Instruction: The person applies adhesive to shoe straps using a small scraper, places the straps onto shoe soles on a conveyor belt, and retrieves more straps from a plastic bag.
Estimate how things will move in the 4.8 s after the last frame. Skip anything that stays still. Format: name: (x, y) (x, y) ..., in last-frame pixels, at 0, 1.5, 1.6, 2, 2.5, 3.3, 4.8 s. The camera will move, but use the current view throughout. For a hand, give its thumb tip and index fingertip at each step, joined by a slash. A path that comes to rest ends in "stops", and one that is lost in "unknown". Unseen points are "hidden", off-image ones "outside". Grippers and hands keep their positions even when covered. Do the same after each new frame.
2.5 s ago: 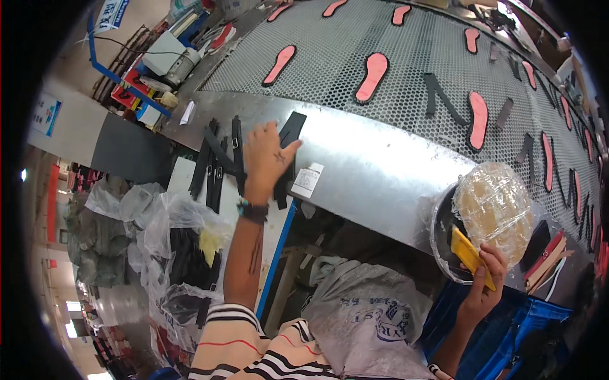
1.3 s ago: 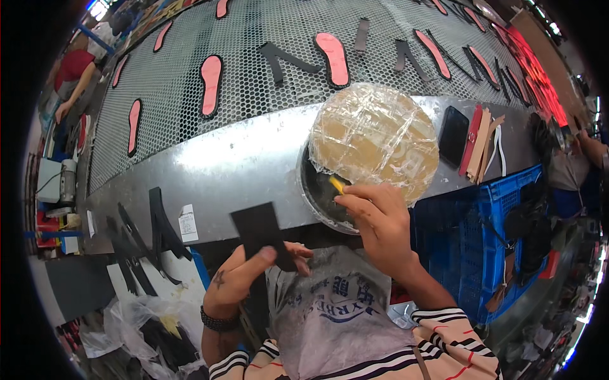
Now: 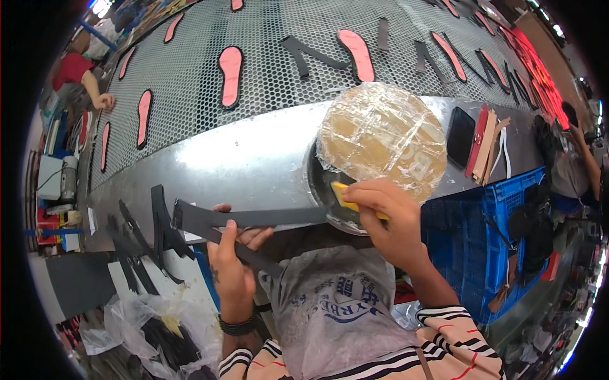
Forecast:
yellow glue scraper: (354, 200) (344, 215) (351, 215) (362, 196) (320, 199) (320, 228) (328, 221)
black V-shaped strap: (215, 224) (205, 90) (201, 67) (210, 68) stops
straight black strap: hidden hidden hidden (129, 238) (108, 232) (225, 243) (219, 86)
left hand: (230, 221)/(228, 204) (188, 87)/(195, 83) (163, 80)/(172, 75) (130, 218)/(123, 230) (124, 226)/(117, 220) (227, 231)/(224, 220) (229, 68)/(235, 71)
right hand: (357, 208)/(347, 198) (356, 214)/(349, 212) (367, 211)/(359, 210) (384, 189)/(374, 187) (340, 198)/(332, 194) (336, 227)/(331, 223) (339, 228)/(335, 222)

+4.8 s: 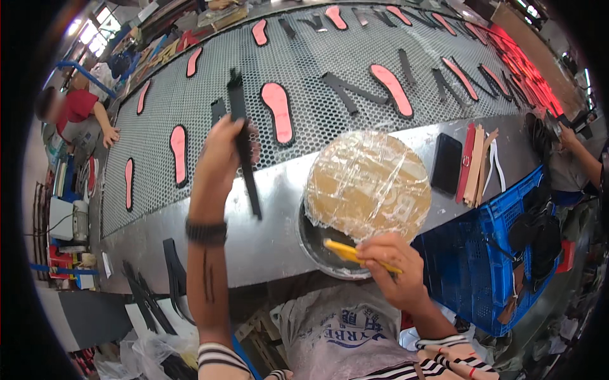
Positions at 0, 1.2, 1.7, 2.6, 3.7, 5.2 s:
yellow glue scraper: (357, 255) (346, 247) (352, 249) (329, 254) (382, 248) (320, 254)
straight black strap: (244, 142) (341, 91) stops
straight black strap: hidden (122, 302) (207, 290) (279, 292) (230, 142) (230, 142)
left hand: (241, 119)/(247, 121) (103, 287)/(118, 280) (185, 264)/(210, 258) (287, 288)/(289, 302) (188, 121)/(181, 121) (145, 271)/(142, 258)
right hand: (368, 258)/(364, 254) (351, 248)/(345, 245) (360, 245)/(354, 243) (342, 254)/(334, 248) (399, 244)/(395, 240) (336, 257)/(329, 251)

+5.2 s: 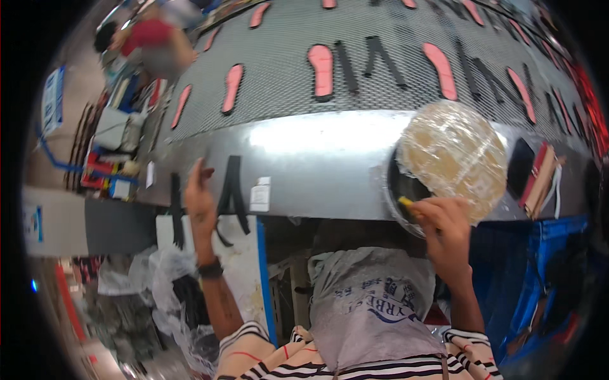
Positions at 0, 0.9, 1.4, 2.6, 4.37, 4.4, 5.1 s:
yellow glue scraper: (410, 206) (435, 212) (415, 203) (417, 194) (405, 212) (406, 212) (393, 205)
black V-shaped strap: (231, 185) (370, 242) (275, 200) (320, 172) (307, 68) stops
black V-shaped strap: hidden (232, 184) (232, 184) (232, 184) (346, 244) (347, 244) (268, 197)
left hand: (203, 176)/(205, 163) (380, 240)/(379, 264) (296, 201)/(299, 186) (327, 161)/(327, 149) (349, 238)/(352, 258) (352, 239)/(354, 260) (278, 200)/(283, 187)
right hand: (423, 215)/(421, 205) (438, 207)/(437, 200) (420, 211)/(417, 203) (421, 203)/(422, 196) (407, 218)/(406, 203) (410, 219)/(410, 203) (390, 214)/(386, 206)

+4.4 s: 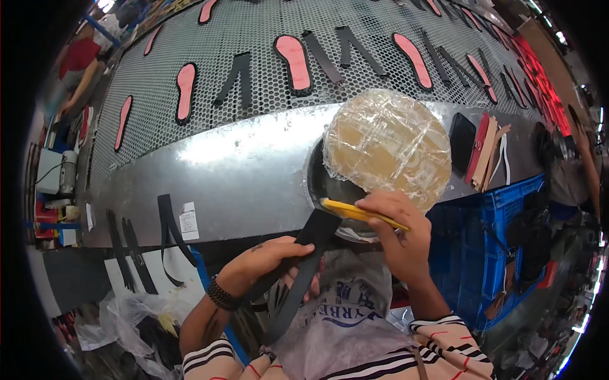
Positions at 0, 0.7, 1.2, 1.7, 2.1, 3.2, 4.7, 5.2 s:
yellow glue scraper: (362, 213) (346, 207) (331, 212) (328, 223) (293, 207) (318, 208) (271, 212) (272, 232)
black V-shaped strap: (304, 252) (215, 219) (206, 225) (206, 197) (204, 190) (147, 106) stops
straight black strap: hidden hidden hidden hidden hidden (114, 250) (126, 215) (234, 241)
left hand: (310, 247)/(316, 266) (225, 221)/(228, 206) (215, 224)/(209, 205) (209, 188)/(203, 172) (200, 180)/(202, 165) (127, 246)/(116, 247) (118, 203)/(136, 187) (242, 245)/(240, 261)
right hand: (367, 218)/(364, 203) (344, 216)/(339, 209) (339, 220)/(332, 213) (335, 226)/(331, 217) (307, 209)/(301, 203) (338, 210)/(328, 203) (280, 231)/(280, 220) (280, 231)/(277, 223)

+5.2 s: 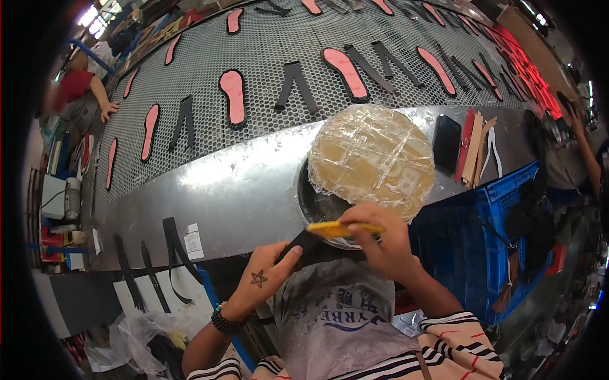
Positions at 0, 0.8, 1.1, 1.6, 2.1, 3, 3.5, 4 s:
yellow glue scraper: (343, 229) (349, 213) (345, 212) (370, 210) (351, 212) (294, 235) (302, 222) (283, 227)
straight black strap: (293, 245) (165, 122) (261, 75) stops
straight black strap: (127, 271) (127, 271) (127, 271) (119, 265) (110, 237) (200, 245) (243, 257) (231, 246)
left hand: (298, 249)/(293, 265) (183, 99)/(186, 95) (236, 63)/(238, 61) (127, 256)/(120, 258) (112, 239)/(122, 233) (214, 241)/(198, 231) (244, 256)/(238, 267) (231, 247)/(224, 257)
right hand: (350, 227)/(347, 220) (367, 210)/(358, 206) (361, 208)/(351, 204) (391, 205)/(383, 205) (364, 206)/(358, 204) (313, 233)/(306, 222) (309, 227)/(305, 217) (299, 222)/(295, 214)

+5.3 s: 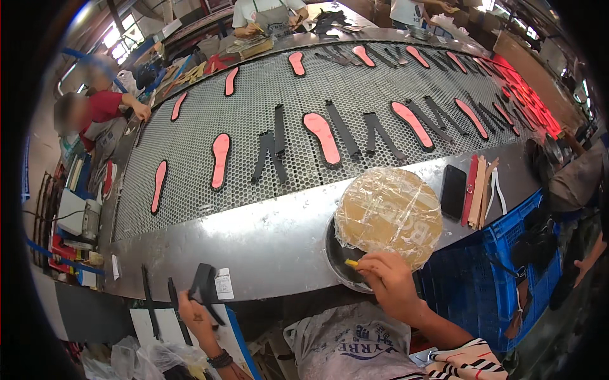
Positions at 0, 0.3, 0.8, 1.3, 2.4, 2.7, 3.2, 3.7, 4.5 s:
yellow glue scraper: (354, 264) (350, 264) (342, 272) (353, 267) (341, 264) (344, 274) (348, 277) (350, 281) (337, 281)
black V-shaped strap: (204, 288) (178, 287) (211, 297) (319, 310) (297, 307) (236, 303) (244, 296) (241, 297) (246, 273)
left hand: (191, 299)/(186, 289) (177, 293)/(194, 291) (206, 306)/(248, 304) (326, 313)/(331, 321) (319, 304)/(326, 305) (250, 291)/(254, 280) (247, 288)/(249, 277) (245, 289)/(245, 279) (248, 259)/(248, 250)
right hand: (366, 271)/(364, 267) (359, 272)/(355, 267) (351, 279)/(347, 273) (359, 273)/(355, 265) (354, 271)/(343, 263) (358, 275)/(350, 273) (356, 279)/(352, 277) (353, 288)/(349, 288) (344, 282)/(340, 279)

